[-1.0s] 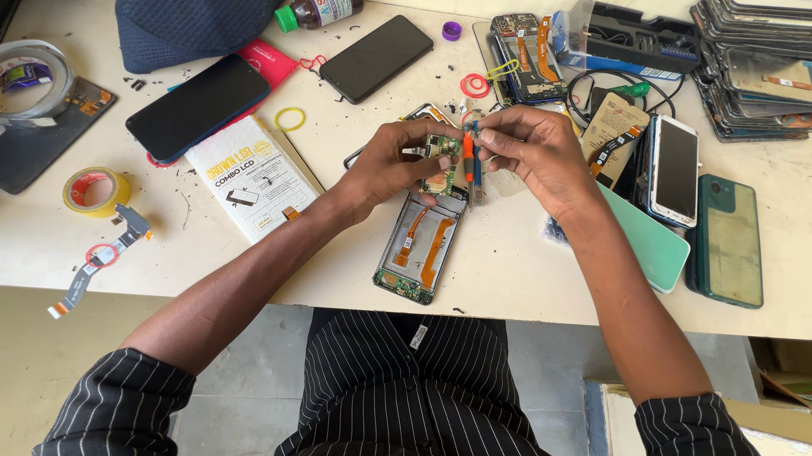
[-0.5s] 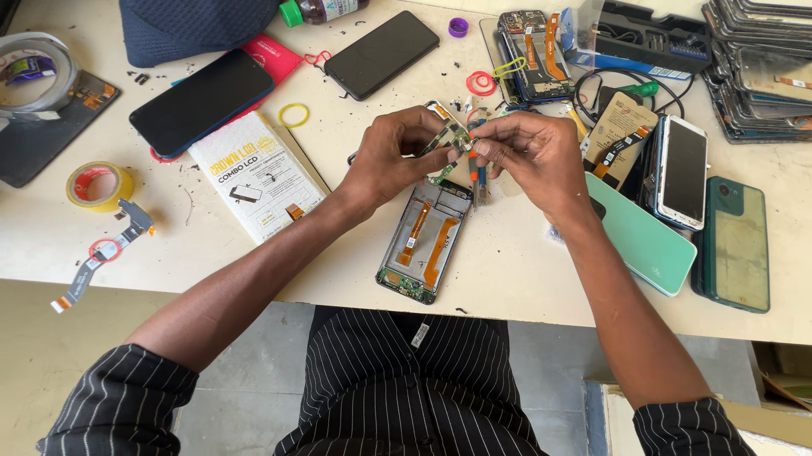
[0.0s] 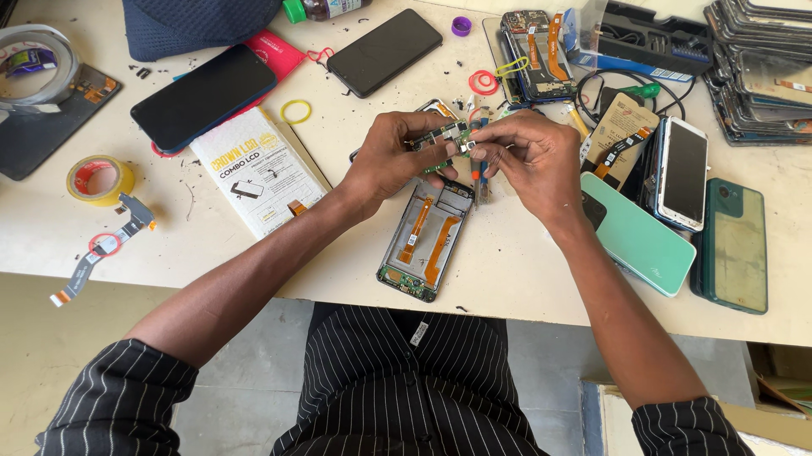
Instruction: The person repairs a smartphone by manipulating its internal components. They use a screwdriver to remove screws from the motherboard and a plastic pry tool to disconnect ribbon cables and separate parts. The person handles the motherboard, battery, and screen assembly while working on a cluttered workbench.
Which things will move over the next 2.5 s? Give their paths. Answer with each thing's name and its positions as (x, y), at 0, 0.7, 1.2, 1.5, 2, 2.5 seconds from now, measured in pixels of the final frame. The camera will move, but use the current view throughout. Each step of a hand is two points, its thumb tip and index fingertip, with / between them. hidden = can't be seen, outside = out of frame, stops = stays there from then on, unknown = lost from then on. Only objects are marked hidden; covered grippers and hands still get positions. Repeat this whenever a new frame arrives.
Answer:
right hand: (482, 143)/(477, 132) (482, 146)/(476, 136) (475, 154)/(468, 140) (473, 157)/(470, 144) (472, 159)/(468, 143) (478, 151)/(471, 141)

